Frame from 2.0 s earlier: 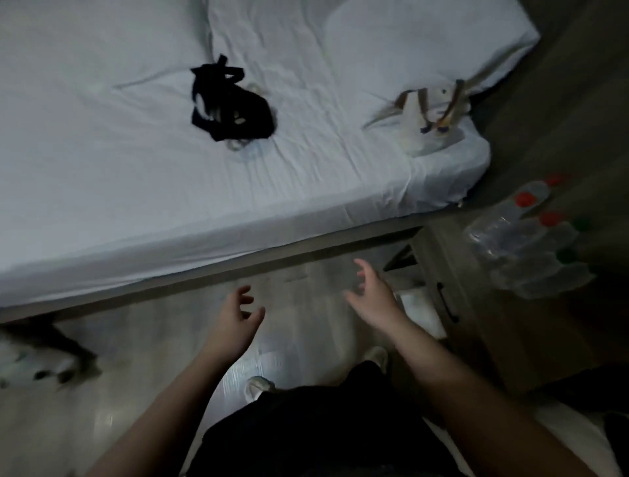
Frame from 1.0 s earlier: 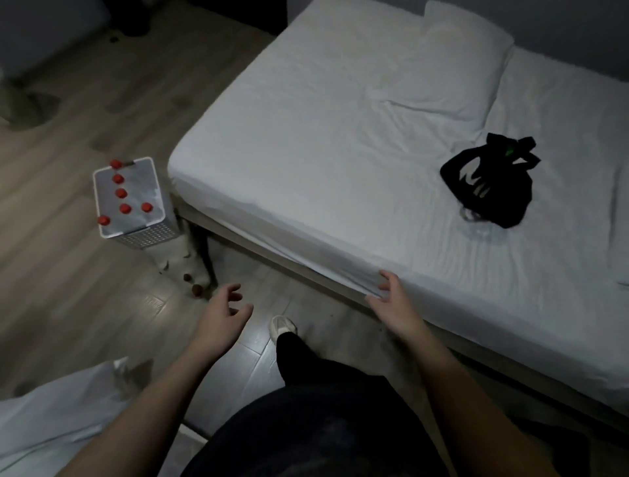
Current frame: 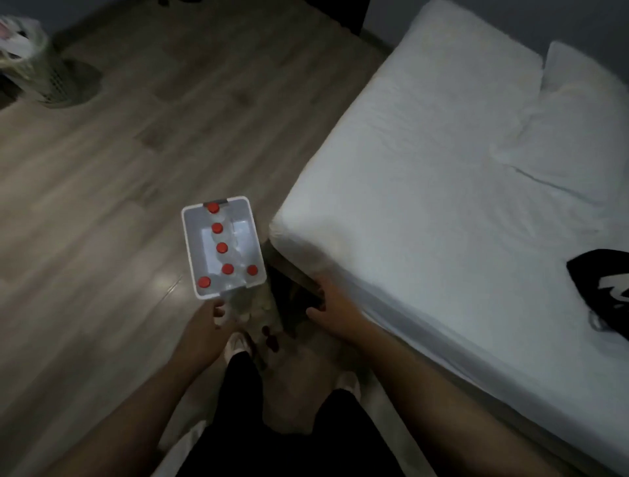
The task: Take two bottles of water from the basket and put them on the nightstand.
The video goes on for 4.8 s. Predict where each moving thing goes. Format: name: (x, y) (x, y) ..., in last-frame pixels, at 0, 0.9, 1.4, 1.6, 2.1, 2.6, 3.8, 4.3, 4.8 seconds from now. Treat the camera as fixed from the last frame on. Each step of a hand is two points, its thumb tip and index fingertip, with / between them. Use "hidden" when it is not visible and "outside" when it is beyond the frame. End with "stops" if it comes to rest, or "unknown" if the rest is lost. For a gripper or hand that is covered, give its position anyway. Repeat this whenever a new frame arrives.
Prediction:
clear water bottle with red cap: (210, 281) (210, 281) (209, 282) (206, 280) (201, 268) (237, 284) outside outside outside
clear water bottle with red cap: (252, 271) (252, 271) (250, 269) (249, 268) (253, 264) (310, 304) outside outside outside
left hand: (237, 317)/(231, 303) (213, 270)/(203, 262) (214, 271)/(207, 259) (210, 270)/(205, 259) (203, 260)/(207, 258) (249, 279)/(252, 267) outside outside outside
right hand: (305, 312)/(312, 277) (237, 266)/(250, 256) (244, 266)/(249, 254) (244, 265)/(247, 255) (249, 262)/(253, 257) (312, 298)/(319, 285) outside outside outside

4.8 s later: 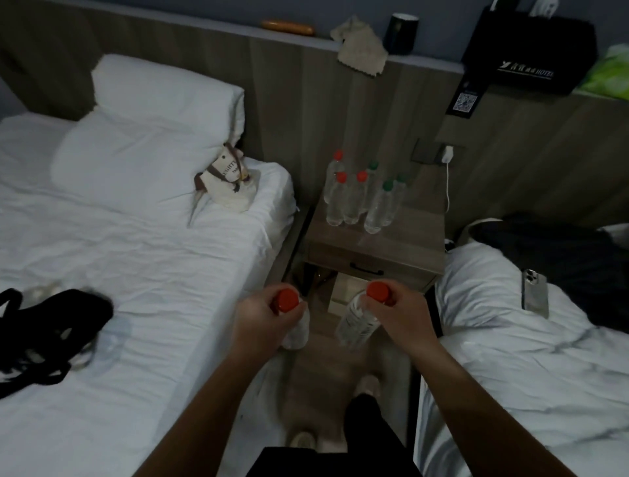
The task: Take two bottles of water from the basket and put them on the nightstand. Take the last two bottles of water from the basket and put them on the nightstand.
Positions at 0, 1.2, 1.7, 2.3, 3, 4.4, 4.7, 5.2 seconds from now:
clear water bottle with red cap: (293, 321) (336, 220) (324, 208) (322, 214) (321, 220) (321, 220) hidden hidden
clear water bottle with red cap: (361, 318) (370, 225) (355, 219) (355, 221) (350, 222) (350, 222) hidden hidden
left hand: (304, 307)/(297, 296) (347, 202)/(341, 198) (333, 192)/(330, 186) (332, 198)/(329, 188) (348, 233)/(329, 226) outside outside outside
right hand: (362, 300)/(365, 294) (373, 198)/(373, 195) (352, 193)/(355, 190) (353, 191)/(355, 187) (382, 225)/(379, 219) outside outside outside

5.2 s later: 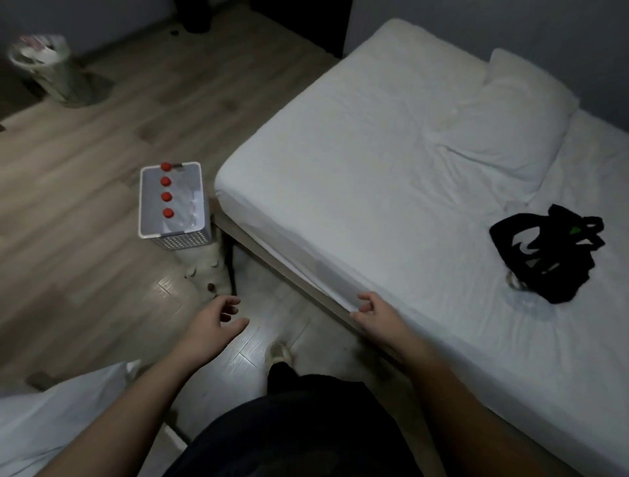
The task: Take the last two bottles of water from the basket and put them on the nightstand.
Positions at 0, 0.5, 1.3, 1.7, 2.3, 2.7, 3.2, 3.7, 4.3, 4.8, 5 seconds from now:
clear water bottle with red cap: (175, 177) (175, 177) (175, 177) (175, 177) (175, 177) (167, 164) (149, 130) (205, 206) (320, 301) (456, 379) (544, 428)
clear water bottle with red cap: (176, 191) (176, 191) (176, 191) (176, 191) (173, 192) (174, 177) (177, 143) (261, 249) (379, 435) outside outside
left hand: (247, 319)/(241, 302) (187, 254)/(185, 243) (140, 170)/(142, 160) (164, 171)/(166, 161) (172, 174)/(178, 167) (167, 162)/(170, 154) (145, 119)/(148, 111) (202, 195)/(207, 182) (334, 303)/(343, 290) (488, 396)/(506, 395) (586, 457)/(604, 461)
right hand: (351, 312)/(358, 298) (274, 234)/(283, 223) (160, 170)/(172, 168) (161, 181)/(171, 176) (162, 185)/(166, 180) (162, 168)/(167, 166) (163, 130)/(174, 124) (255, 230)/(267, 221) (396, 434)/(414, 435) outside outside

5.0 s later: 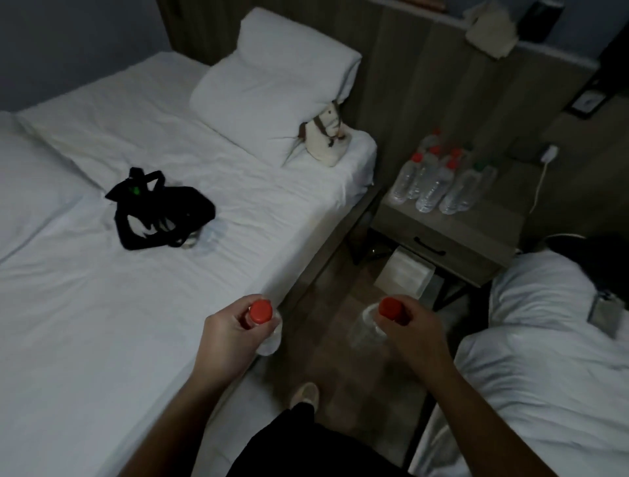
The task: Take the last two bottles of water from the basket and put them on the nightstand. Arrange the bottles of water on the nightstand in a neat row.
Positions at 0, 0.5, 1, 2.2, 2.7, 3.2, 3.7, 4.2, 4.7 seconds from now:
clear water bottle with red cap: (265, 329) (361, 253) (425, 213) (483, 195) stops
clear water bottle with red cap: (374, 326) (436, 260) (495, 218) (503, 187) (500, 192) stops
left hand: (274, 322)/(273, 317) (376, 243)/(372, 225) (451, 202)/(443, 189) (512, 176)/(501, 177) (506, 178)/(499, 173) (498, 186)/(491, 186) (497, 233)/(488, 221) (487, 259)/(464, 253) (427, 364)/(395, 349)
right hand: (373, 317)/(378, 306) (444, 244)/(454, 232) (505, 199)/(514, 189) (516, 170)/(517, 171) (513, 173)/(515, 179) (522, 181)/(527, 177) (533, 220)/(531, 212) (493, 250)/(479, 240) (429, 330)/(408, 305)

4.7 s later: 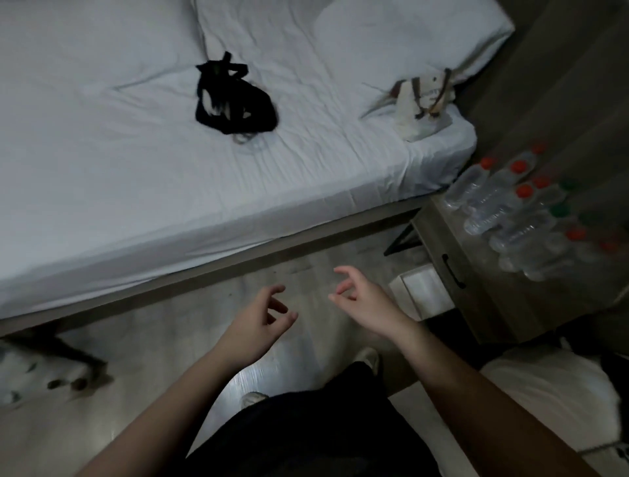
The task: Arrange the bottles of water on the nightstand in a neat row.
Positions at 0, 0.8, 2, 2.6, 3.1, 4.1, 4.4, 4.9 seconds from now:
left hand: (296, 310)/(287, 285) (47, 363)/(35, 347) outside outside outside outside outside outside
right hand: (328, 292)/(333, 265) (157, 288)/(167, 262) outside outside outside outside outside outside

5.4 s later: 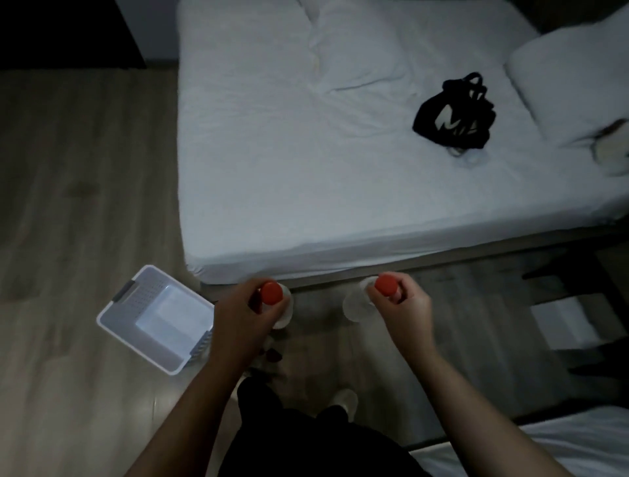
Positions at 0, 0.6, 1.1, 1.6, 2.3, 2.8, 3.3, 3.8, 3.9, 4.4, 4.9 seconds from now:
clear water bottle with red cap: (278, 305) (445, 311) (552, 281) outside outside outside outside outside outside outside outside
clear water bottle with red cap: (367, 299) (530, 335) (617, 327) outside outside outside outside outside outside outside outside
left hand: (289, 300)/(280, 286) (476, 313)/(487, 298) (595, 277)/(610, 264) outside outside outside outside outside outside outside outside
right hand: (370, 290)/(377, 280) (555, 328)/(568, 322) outside outside outside outside outside outside outside outside outside

